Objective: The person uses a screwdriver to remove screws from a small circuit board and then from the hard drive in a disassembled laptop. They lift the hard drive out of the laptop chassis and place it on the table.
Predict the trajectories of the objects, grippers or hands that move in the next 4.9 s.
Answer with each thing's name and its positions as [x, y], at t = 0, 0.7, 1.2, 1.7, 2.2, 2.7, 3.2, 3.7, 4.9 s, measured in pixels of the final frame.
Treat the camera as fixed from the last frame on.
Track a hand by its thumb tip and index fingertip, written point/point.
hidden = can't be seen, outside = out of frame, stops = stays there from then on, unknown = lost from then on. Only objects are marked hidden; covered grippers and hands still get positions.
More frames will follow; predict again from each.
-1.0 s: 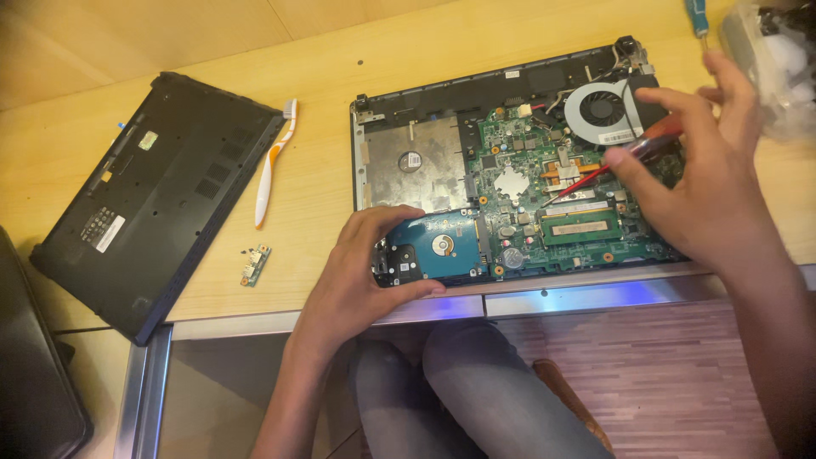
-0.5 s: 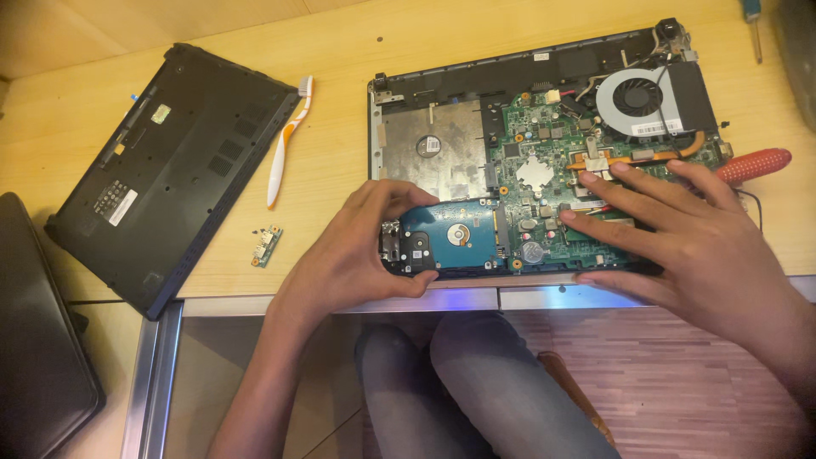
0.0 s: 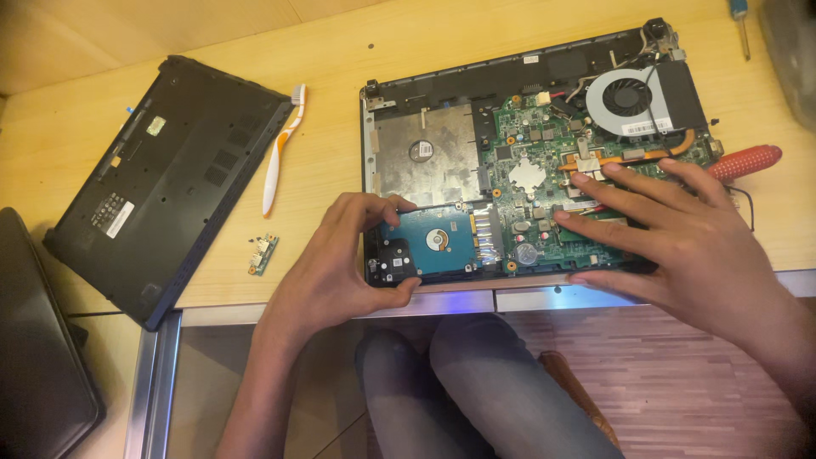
blue laptop hard drive: [428, 242] [477, 237] [591, 295] [592, 317] [613, 328] [623, 333] [622, 341] [620, 340] [637, 355]
left hand: [410, 286]/[392, 231] [431, 296]/[479, 227] [632, 415]/[568, 288] [597, 377]/[547, 303] [598, 376]/[580, 323] [600, 368]/[607, 344] [584, 379]/[636, 368] [582, 357]/[641, 370] [624, 407]/[570, 346]
right hand: [579, 276]/[560, 219] [579, 289]/[568, 216] [597, 277]/[581, 207] [611, 259]/[579, 207] [605, 251]/[579, 205] [613, 249]/[580, 207] [624, 250]/[581, 208] [631, 246]/[581, 208] [604, 262]/[583, 202]

